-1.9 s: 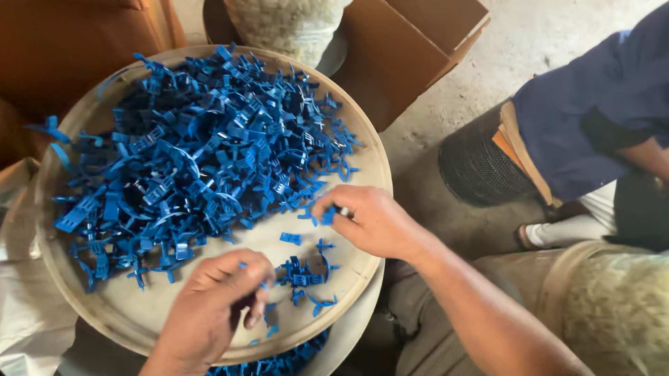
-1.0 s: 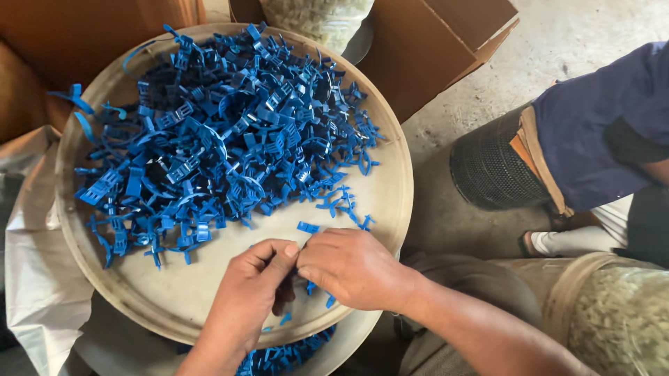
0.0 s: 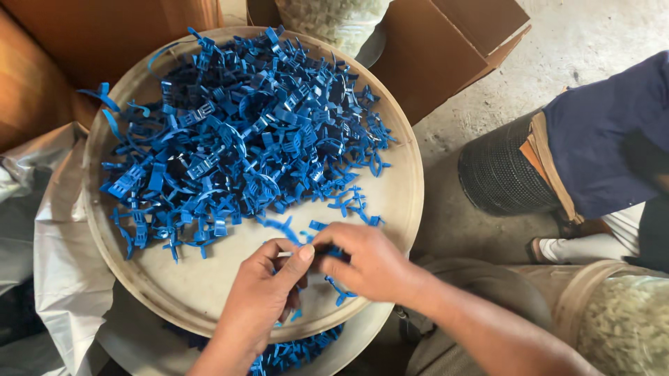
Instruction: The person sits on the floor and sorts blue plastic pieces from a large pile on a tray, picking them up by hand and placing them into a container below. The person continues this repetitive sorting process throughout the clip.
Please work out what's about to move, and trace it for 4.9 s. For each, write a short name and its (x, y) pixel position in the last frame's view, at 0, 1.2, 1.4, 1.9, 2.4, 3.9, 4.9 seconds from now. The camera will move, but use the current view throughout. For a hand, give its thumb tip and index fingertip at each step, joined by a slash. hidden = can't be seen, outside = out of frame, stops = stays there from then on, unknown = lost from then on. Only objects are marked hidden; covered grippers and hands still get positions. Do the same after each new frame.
handful of blue plastic clips: hidden (280, 275) (271, 287) (259, 284) hidden (264, 278) (238, 278)
left hand: (304, 253)/(302, 266) (277, 290)/(265, 287) (259, 295)/(270, 282) (254, 296)/(251, 271) (275, 280)/(263, 295) (280, 267)/(278, 282) (231, 243)/(246, 251)
right hand: (320, 264)/(320, 250) (312, 257)/(304, 241) (306, 261)/(310, 257) (305, 262)/(306, 253) (317, 269)/(295, 252) (310, 218)/(310, 214) (281, 260)/(286, 250)

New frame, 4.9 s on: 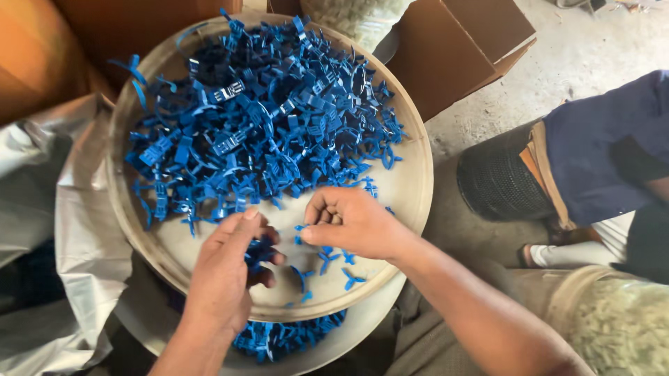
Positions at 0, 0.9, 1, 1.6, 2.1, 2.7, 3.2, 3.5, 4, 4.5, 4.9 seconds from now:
handful of blue plastic clips: (257, 254) (303, 265) (322, 266) (262, 269) (285, 259) (309, 259) (305, 262) (299, 264) (276, 266) (295, 275) (295, 268)
small blue plastic clip: hidden hidden hidden hidden (366, 212) (329, 252) (327, 253) (334, 251) (388, 186) hidden hidden
left hand: (253, 219)/(266, 229) (337, 269)/(315, 280) (339, 275)/(329, 272) (270, 239)/(278, 240) (306, 256)/(305, 251) (332, 271)/(316, 253) (322, 271)/(306, 261) (328, 274)/(324, 266) (305, 250)/(304, 247) (294, 236)/(309, 247) (298, 238)/(304, 237)
right hand: (300, 239)/(304, 231) (335, 233)/(344, 229) (333, 240)/(343, 236) (373, 208)/(373, 196) (369, 222)/(372, 201) (338, 262)/(324, 245) (334, 261)/(325, 248) (344, 253)/(338, 242) (398, 179)/(380, 175) (376, 217)/(373, 202) (379, 236)/(377, 223)

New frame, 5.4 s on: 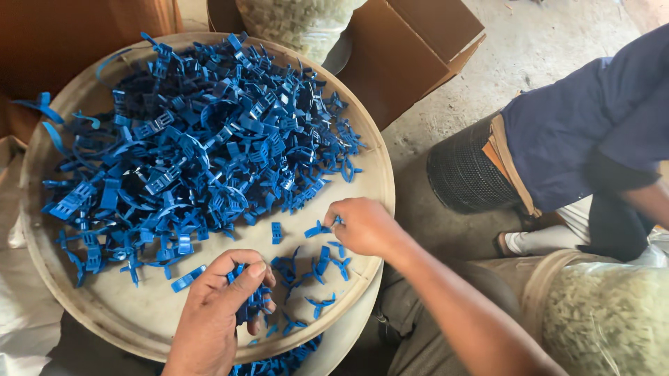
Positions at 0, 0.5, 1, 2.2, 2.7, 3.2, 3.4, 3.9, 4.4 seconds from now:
handful of blue plastic clips: (251, 298) (259, 305) (245, 291) (220, 290) hidden hidden hidden hidden hidden
left hand: (256, 269)/(262, 268) (245, 258)/(271, 270) (253, 270)/(251, 256) (249, 279)/(250, 285) unknown
right hand: (338, 228)/(330, 221) (302, 238)/(290, 216) (319, 247)/(314, 234) (284, 289)/(274, 279) (312, 247)/(301, 229) (301, 255)/(299, 239) (297, 246)/(299, 240) (302, 227)/(286, 201) (299, 252)/(303, 237)

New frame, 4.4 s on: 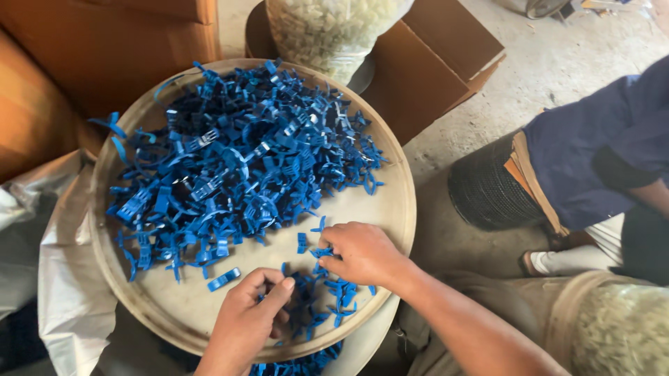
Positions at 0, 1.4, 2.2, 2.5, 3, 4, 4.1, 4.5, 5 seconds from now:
handful of blue plastic clips: hidden (273, 314) (278, 303) (260, 299) (233, 292) (259, 300) (258, 299) (253, 293) (288, 343)
left hand: (289, 284)/(288, 292) (279, 279)/(293, 290) (269, 274)/(282, 279) (258, 272)/(265, 271) (240, 265)/(244, 266) (261, 280)/(269, 289) (264, 282)/(270, 288) (264, 263)/(269, 268) (286, 307)/(296, 304)
right hand: (323, 264)/(326, 249) (338, 226)/(330, 225) (293, 317)/(286, 309) (328, 279)/(327, 275) (335, 277)/(322, 271) (375, 192)/(369, 150) (370, 194)/(360, 150) (354, 219)/(356, 183) (358, 246)/(354, 237)

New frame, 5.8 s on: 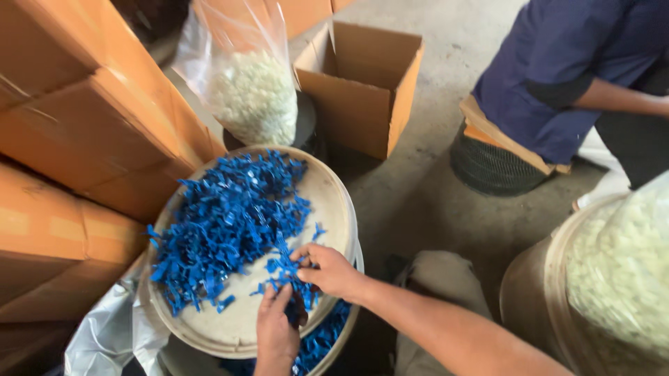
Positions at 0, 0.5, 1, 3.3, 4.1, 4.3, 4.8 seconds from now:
handful of blue plastic clips: (293, 308) hidden hidden outside hidden hidden hidden
left hand: (286, 289)/(288, 289) (280, 261)/(282, 262) (257, 264)/(262, 262) (172, 347)/(168, 339) (283, 286)/(283, 285) (293, 297)/(295, 300) (275, 289)/(284, 295)
right hand: (302, 276)/(295, 264) (298, 291)/(291, 283) (245, 301)/(239, 297) (327, 239)/(321, 235) (289, 263)/(281, 262) (276, 293)/(264, 290) (287, 275)/(292, 270)

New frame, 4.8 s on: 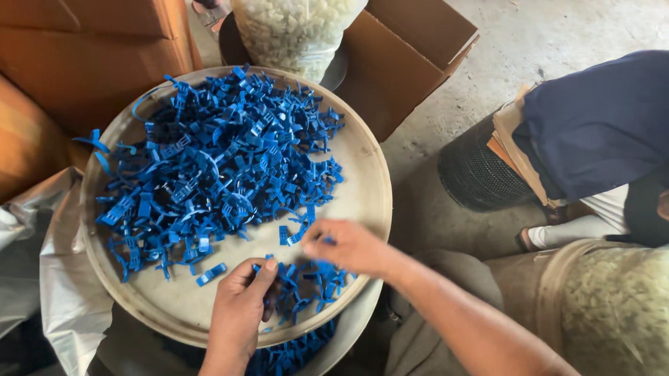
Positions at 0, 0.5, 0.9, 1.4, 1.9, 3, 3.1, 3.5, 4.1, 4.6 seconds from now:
handful of blue plastic clips: (267, 284) (262, 288) (261, 295) (277, 279) (264, 299) (267, 287) (264, 288) (253, 290) (269, 283) (282, 292)
left hand: (272, 266)/(280, 276) (260, 260)/(269, 264) (265, 266)/(267, 273) (291, 276)/(287, 276) (260, 260)/(275, 274) (279, 277)/(283, 285) (287, 283)/(289, 289) (253, 267)/(259, 268) (280, 270)/(284, 274) (271, 265)/(278, 285)
right hand: (304, 254)/(304, 247) (311, 299)/(308, 270) (305, 252)/(299, 238) (293, 250)/(298, 242) (327, 224)/(332, 219) (290, 273)/(289, 241) (288, 273)/(287, 241) (326, 247)/(313, 236) (308, 268)/(303, 259) (316, 290)/(311, 283)

